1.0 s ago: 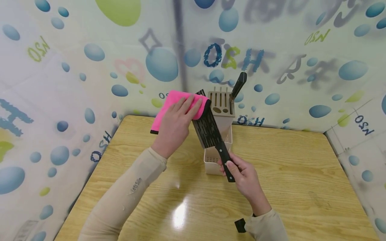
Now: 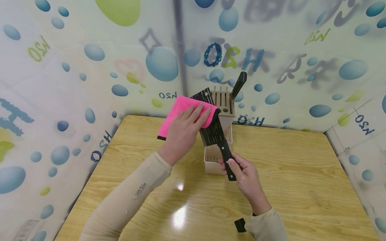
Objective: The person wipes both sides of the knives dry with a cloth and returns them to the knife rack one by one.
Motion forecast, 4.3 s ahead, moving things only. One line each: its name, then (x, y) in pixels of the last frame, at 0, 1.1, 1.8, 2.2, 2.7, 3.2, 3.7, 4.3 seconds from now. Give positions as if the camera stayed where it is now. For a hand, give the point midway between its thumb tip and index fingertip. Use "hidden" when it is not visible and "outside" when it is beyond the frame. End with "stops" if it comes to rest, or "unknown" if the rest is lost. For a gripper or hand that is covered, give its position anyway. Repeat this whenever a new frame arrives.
black patterned cleaver: (213, 131) (221, 128) (220, 124) (218, 124) (220, 120) (221, 120) (222, 117) (226, 116)
pink cloth with black trim: (186, 116) (195, 128) (196, 127) (197, 127) (198, 127) (200, 130) (200, 133) (200, 135)
left hand: (200, 115) (209, 130) (211, 130) (211, 129) (212, 131) (214, 135) (215, 140) (216, 143)
right hand: (222, 156) (225, 153) (224, 150) (224, 149) (226, 149) (226, 149) (229, 143) (232, 141)

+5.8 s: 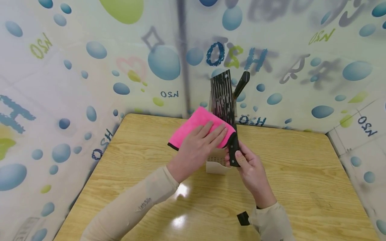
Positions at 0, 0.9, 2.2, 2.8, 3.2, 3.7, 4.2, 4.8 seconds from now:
black patterned cleaver: (225, 116) (225, 116) (217, 122) (213, 125) (209, 127) (205, 129) (206, 128) (211, 125)
pink cloth with black trim: (201, 130) (203, 132) (198, 123) (192, 117) (187, 109) (180, 100) (182, 102) (187, 111)
left hand: (215, 136) (217, 137) (209, 127) (200, 117) (194, 107) (184, 99) (186, 101) (194, 112)
right hand: (230, 143) (231, 143) (224, 149) (221, 153) (222, 155) (219, 158) (219, 157) (220, 153)

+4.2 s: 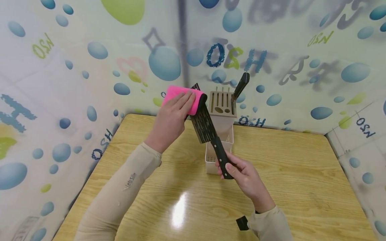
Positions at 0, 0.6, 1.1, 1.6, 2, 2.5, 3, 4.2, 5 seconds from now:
black patterned cleaver: (206, 128) (211, 125) (217, 122) (222, 118) (220, 119) (216, 122) (212, 125) (202, 132) (210, 128)
pink cloth with black trim: (182, 102) (188, 111) (193, 119) (197, 124) (196, 124) (191, 118) (187, 112) (178, 100) (190, 112)
left hand: (186, 102) (194, 112) (201, 120) (206, 125) (204, 124) (198, 118) (192, 111) (180, 98) (196, 111)
right hand: (219, 157) (220, 153) (224, 150) (227, 149) (227, 149) (224, 151) (223, 154) (218, 160) (220, 155)

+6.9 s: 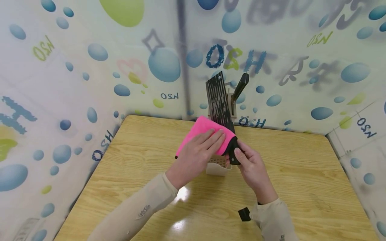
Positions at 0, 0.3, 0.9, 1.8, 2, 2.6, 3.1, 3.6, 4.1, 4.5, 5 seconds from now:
black patterned cleaver: (222, 116) (220, 117) (213, 125) (218, 136) (218, 134) (218, 134) (216, 137) stops
pink cloth with black trim: (205, 137) (203, 136) (200, 128) (185, 119) (180, 119) (171, 118) (172, 118) (170, 120) (168, 122) (171, 122) (173, 122)
left hand: (215, 142) (213, 140) (204, 129) (188, 120) (183, 119) (172, 117) (176, 117) (172, 117) (178, 117) (180, 117) (182, 117)
right hand: (230, 142) (229, 142) (225, 152) (232, 160) (233, 160) (233, 162) stops

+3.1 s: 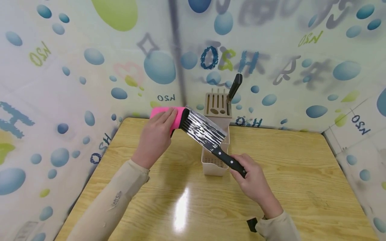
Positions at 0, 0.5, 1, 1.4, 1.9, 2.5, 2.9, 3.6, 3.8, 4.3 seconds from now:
pink cloth with black trim: (167, 119) (166, 121) (164, 123) (166, 123) (168, 124) (177, 128) (182, 131) (191, 137) (191, 137) (186, 132)
left hand: (171, 118) (168, 118) (173, 118) (176, 118) (178, 118) (191, 125) (197, 130) (207, 138) (208, 138) (203, 131)

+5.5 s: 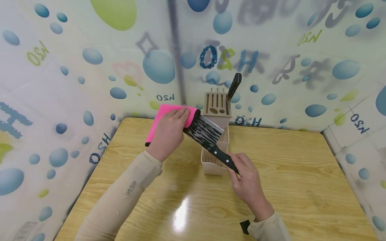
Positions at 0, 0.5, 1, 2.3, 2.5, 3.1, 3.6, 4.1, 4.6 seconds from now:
pink cloth with black trim: (170, 122) (174, 125) (182, 130) (193, 140) (193, 141) (194, 147) (192, 145) (188, 140) (183, 136)
left hand: (181, 116) (186, 120) (196, 128) (209, 143) (209, 146) (211, 154) (209, 154) (205, 147) (199, 141)

